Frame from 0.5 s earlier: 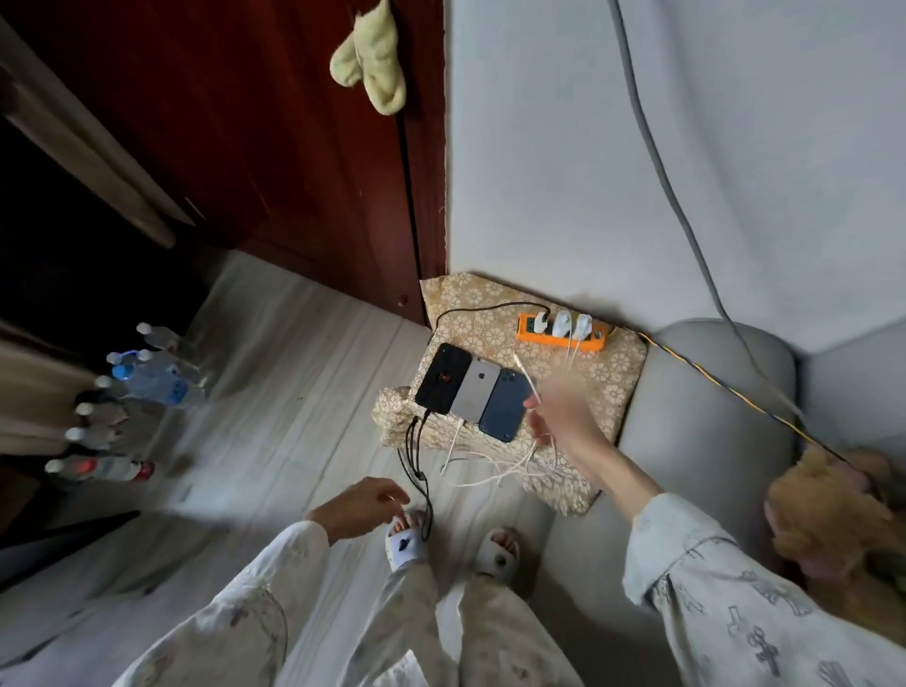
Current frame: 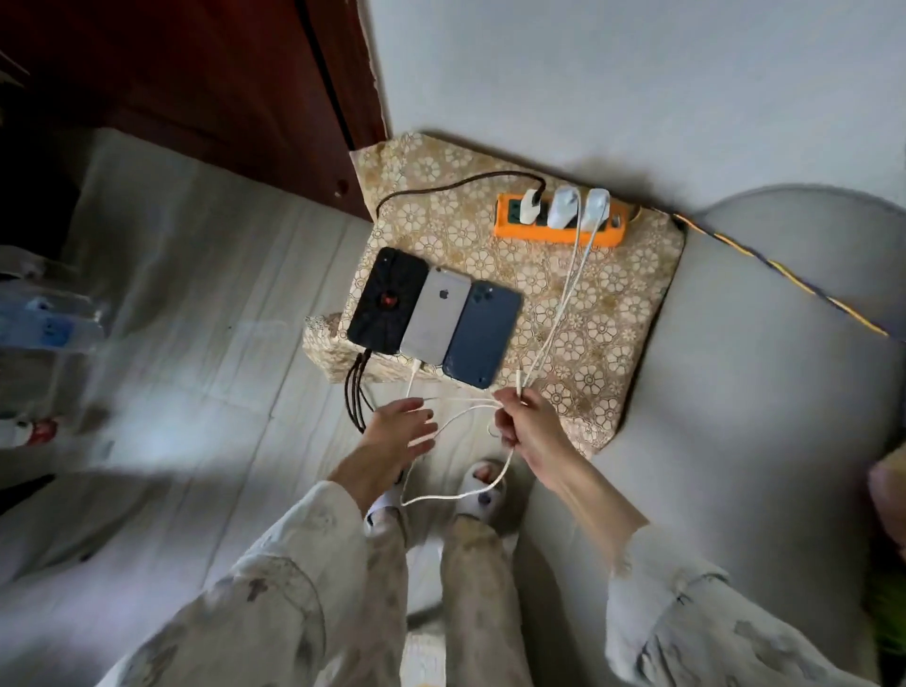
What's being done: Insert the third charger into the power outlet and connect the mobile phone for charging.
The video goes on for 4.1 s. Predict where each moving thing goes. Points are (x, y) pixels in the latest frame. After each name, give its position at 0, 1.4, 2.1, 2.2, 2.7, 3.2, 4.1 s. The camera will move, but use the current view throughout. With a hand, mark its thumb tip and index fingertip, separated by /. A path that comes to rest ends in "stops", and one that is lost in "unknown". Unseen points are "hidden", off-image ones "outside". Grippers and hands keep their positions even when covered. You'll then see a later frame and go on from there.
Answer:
dark blue smartphone: (481, 334) (493, 345) (508, 341) (509, 340) (509, 341) (508, 342) (485, 334)
white charging cable: (518, 388) (531, 402) (523, 395) (524, 395) (523, 397) (522, 395) (469, 406)
left hand: (426, 417)/(429, 402) (476, 364)/(481, 377) (495, 365)/(497, 375) (497, 365)/(497, 375) (498, 366)/(499, 376) (499, 369)/(498, 381) (448, 366)/(449, 366)
right hand: (503, 399)/(492, 399) (525, 400)/(520, 418) (520, 396)/(509, 391) (519, 397)/(510, 392) (520, 400)/(510, 393) (518, 397)/(507, 398) (494, 386)/(488, 382)

